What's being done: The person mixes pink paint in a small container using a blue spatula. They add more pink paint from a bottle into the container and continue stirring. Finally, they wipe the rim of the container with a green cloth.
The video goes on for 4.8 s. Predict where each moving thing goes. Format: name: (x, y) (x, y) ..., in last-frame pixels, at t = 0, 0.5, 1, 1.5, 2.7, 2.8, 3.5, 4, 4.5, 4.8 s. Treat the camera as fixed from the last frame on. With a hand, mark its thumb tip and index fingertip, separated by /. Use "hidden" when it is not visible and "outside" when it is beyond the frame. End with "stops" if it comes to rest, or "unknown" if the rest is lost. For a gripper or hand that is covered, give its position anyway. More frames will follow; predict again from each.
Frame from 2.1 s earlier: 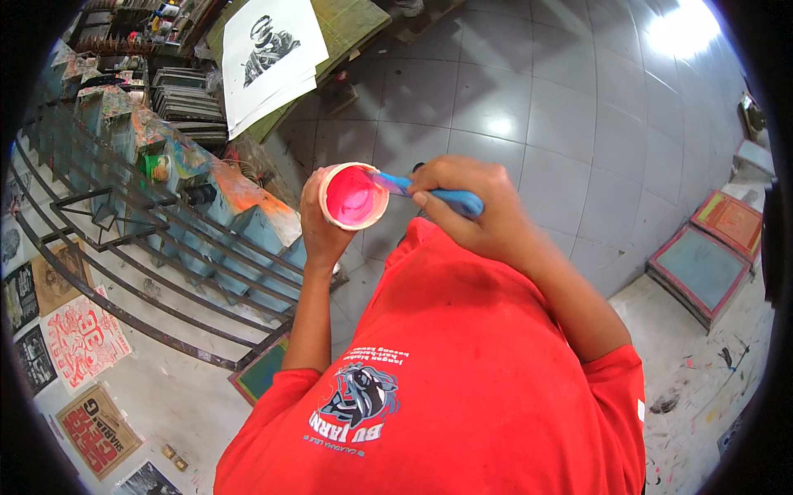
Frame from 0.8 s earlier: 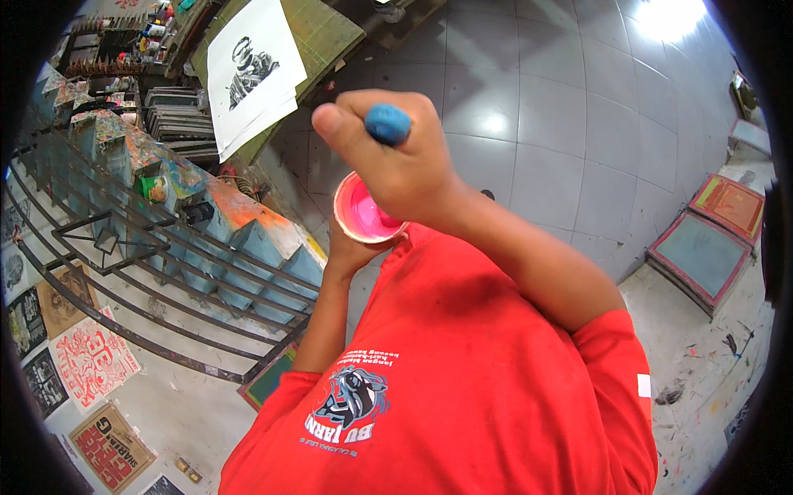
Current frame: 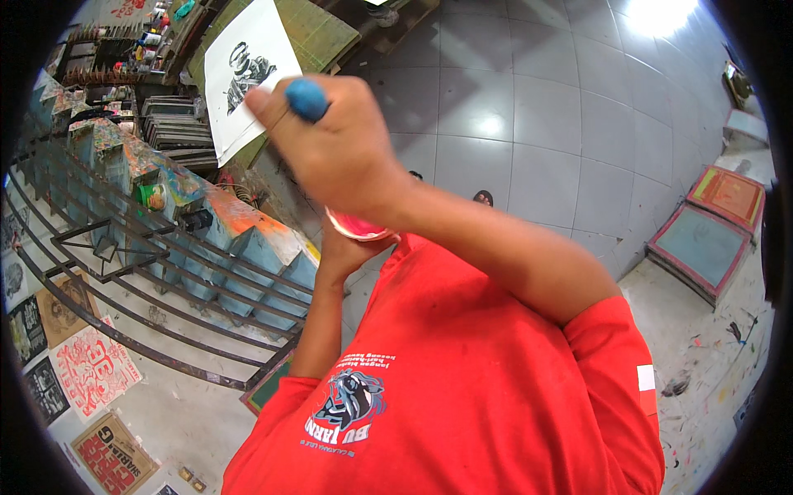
small container of pink paint: (359, 225) (360, 221) (380, 216) (364, 202) (360, 195) (361, 194) (355, 194) (359, 186) (357, 173) (344, 167)
blue spatula: (307, 100) (353, 99) (399, 185) (430, 206) (428, 209) (428, 220) (447, 200) (439, 201) (403, 225) (418, 236)
left hand: (399, 243)/(368, 186) (400, 237)/(347, 187) (401, 231)/(342, 190) (377, 213)/(323, 182) (362, 209)/(326, 167) (363, 208)/(328, 165) (363, 205)/(320, 172) (375, 200)/(324, 170) (374, 197)/(324, 155) (366, 193)/(313, 155)
right hand: (238, 116)/(281, 145) (279, 94)/(315, 142) (420, 99)/(419, 164) (430, 218)/(432, 209) (437, 228)/(427, 222) (435, 230)/(424, 225) (457, 216)/(449, 207) (473, 181)/(455, 190) (440, 267)/(420, 256) (468, 291)/(448, 275)

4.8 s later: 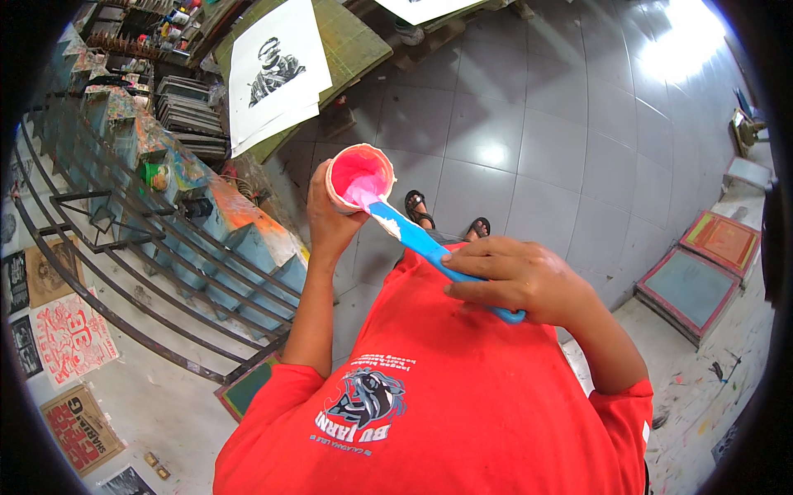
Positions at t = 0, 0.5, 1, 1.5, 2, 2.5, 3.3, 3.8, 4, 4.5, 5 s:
small container of pink paint: (361, 177) (371, 176) (369, 168) (384, 164) (380, 168) (385, 168) (375, 174) (381, 177) (387, 181) (432, 202) (422, 199)
blue spatula: (431, 250) (456, 193) (469, 201) (480, 202) (452, 239) (488, 202) (507, 195) (481, 218) (476, 209) (495, 212) (468, 203)
left hand: (378, 205)/(333, 161) (384, 196)/(336, 164) (386, 184)/(330, 159) (398, 191)/(347, 153) (396, 199)/(349, 155) (397, 197)/(348, 157) (391, 188)/(338, 162) (390, 190)/(357, 164) (401, 194)/(357, 164) (437, 223)/(405, 172) (450, 224)/(404, 170)
right hand: (472, 306)/(456, 290) (513, 190)/(497, 190) (542, 205)/(527, 204) (520, 249)/(518, 230) (513, 297)/(485, 293) (541, 233)/(536, 225) (583, 213)/(570, 209) (535, 212)/(525, 218) (526, 200)/(513, 205) (480, 187)/(474, 205) (400, 180)/(430, 208)

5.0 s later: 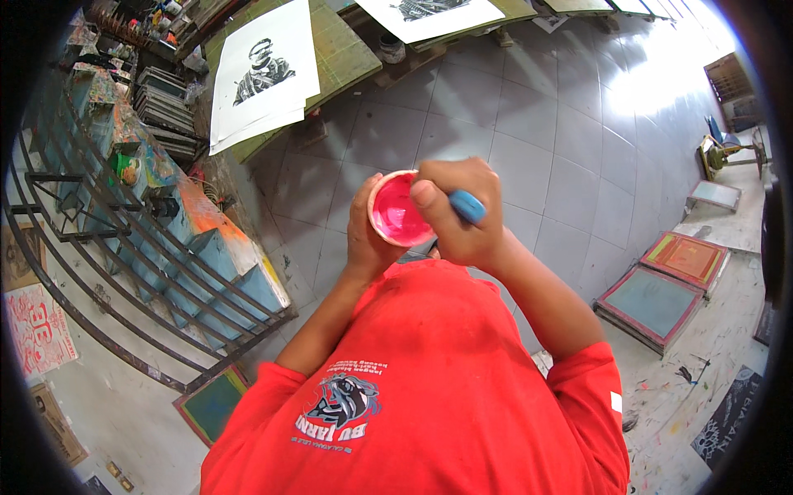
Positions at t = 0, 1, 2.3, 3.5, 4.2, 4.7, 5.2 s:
small container of pink paint: (400, 209) (360, 236) (382, 188) (364, 195) (360, 192) (347, 192) (324, 188)
blue spatula: (463, 204) (415, 168) (448, 119) (445, 207) (439, 216) (433, 209) (420, 222)
left hand: (426, 234)/(384, 180) (405, 257)/(385, 193) (411, 222)/(358, 163) (376, 211)/(331, 167) (366, 207)/(329, 161) (353, 207)/(318, 161) (339, 208)/(298, 152)
right hand: (405, 179)/(426, 209) (340, 162)/(385, 203) (417, 63)/(421, 99) (440, 204)/(436, 198) (439, 213)/(433, 203) (429, 229)/(422, 215) (419, 247)/(406, 229)

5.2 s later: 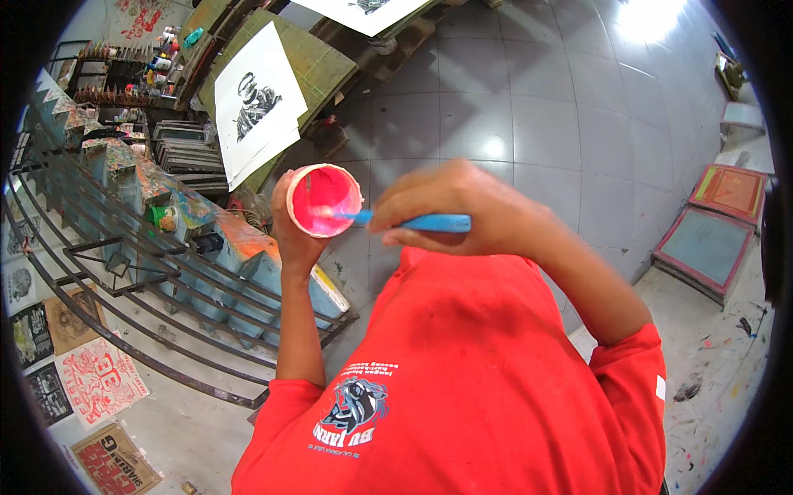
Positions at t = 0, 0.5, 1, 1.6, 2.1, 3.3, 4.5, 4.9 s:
small container of pink paint: (323, 200) (324, 208) (319, 209) (310, 214) (312, 215) (320, 203) stops
blue spatula: (390, 220) (371, 219) (368, 229) (366, 240) (354, 238) (362, 261) (377, 204) (364, 225)
left hand: (345, 215)/(288, 176) (349, 228)/(294, 179) (350, 237)/(296, 181) (339, 230)/(280, 191) (343, 231)/(281, 191) (344, 221)/(284, 178) (342, 214)/(279, 193) (340, 217)/(281, 193)
right hand: (396, 245)/(375, 231) (389, 253)/(361, 238) (372, 253)/(351, 240) (349, 242)/(348, 234) (353, 256)/(339, 239) (385, 279)/(357, 272) (365, 217)/(363, 211) (368, 254)/(354, 238)

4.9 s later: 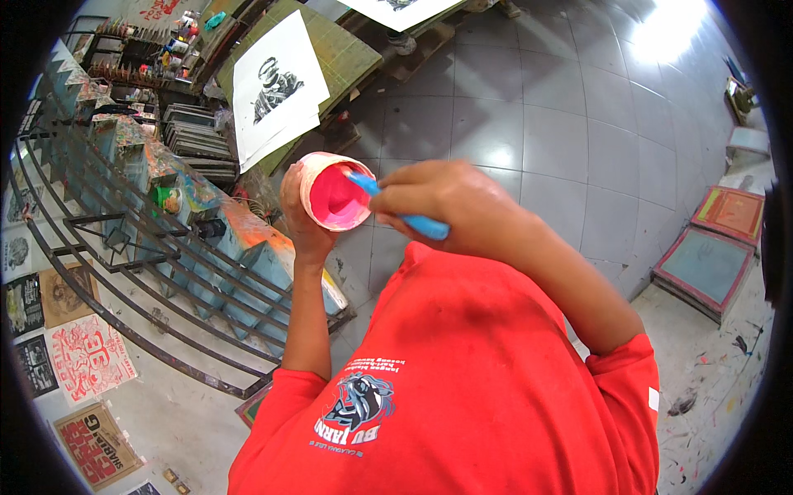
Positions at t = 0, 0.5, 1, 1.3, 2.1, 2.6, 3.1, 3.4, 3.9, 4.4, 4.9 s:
small container of pink paint: (337, 192) (326, 201) (310, 215) (272, 240) (232, 274) (224, 275) (224, 275) (225, 275) (232, 271) (228, 279) (212, 264)
blue spatula: (392, 204) (382, 213) (360, 225) (288, 238) (220, 286) (241, 261) (245, 253) (231, 246) (218, 292) (219, 295) (205, 250)
left hand: (357, 205)/(301, 172) (341, 213)/(294, 178) (324, 225)/(272, 202) (294, 247)/(243, 234) (250, 277)/(212, 279) (240, 271)/(202, 284) (239, 270)/(203, 284) (242, 273)/(207, 285) (252, 280)/(217, 278) (248, 285)/(216, 286) (231, 262)/(203, 270)
right hand: (393, 234)/(380, 216) (382, 236)/(364, 229) (363, 219)/(358, 221) (296, 233)/(292, 232) (230, 295)/(222, 291) (243, 240)/(250, 241) (244, 226)/(251, 229) (227, 225)/(234, 226) (236, 299)/(224, 303) (234, 305)/(224, 306) (219, 233)/(221, 235)

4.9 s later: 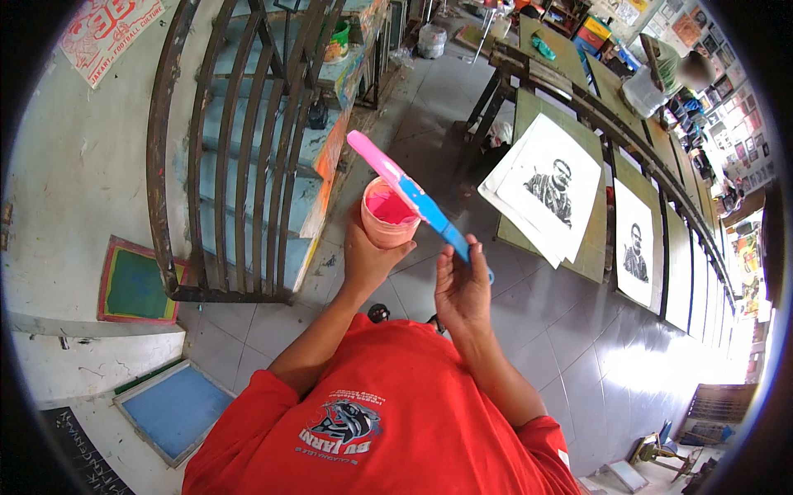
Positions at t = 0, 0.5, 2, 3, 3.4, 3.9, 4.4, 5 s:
small container of pink paint: (390, 212) (368, 194) (363, 215) (356, 230) (359, 235) (358, 242) stops
blue spatula: (424, 207) (444, 249) (468, 257) (453, 263) (426, 279) (408, 273) (408, 270) (421, 277)
left hand: (412, 243)/(371, 196) (393, 225)/(346, 182) (366, 230)/(334, 194) (364, 240)/(341, 212) (363, 244)/(341, 211) (367, 261)/(341, 213) (356, 264)/(342, 213) (348, 261)/(351, 211)
right hand: (481, 246)/(468, 239) (501, 279)/(491, 274) (524, 293)/(516, 282) (484, 280)/(478, 273) (452, 279)/(443, 280) (405, 277)/(403, 267) (405, 284)/(403, 274) (418, 281)/(413, 273)

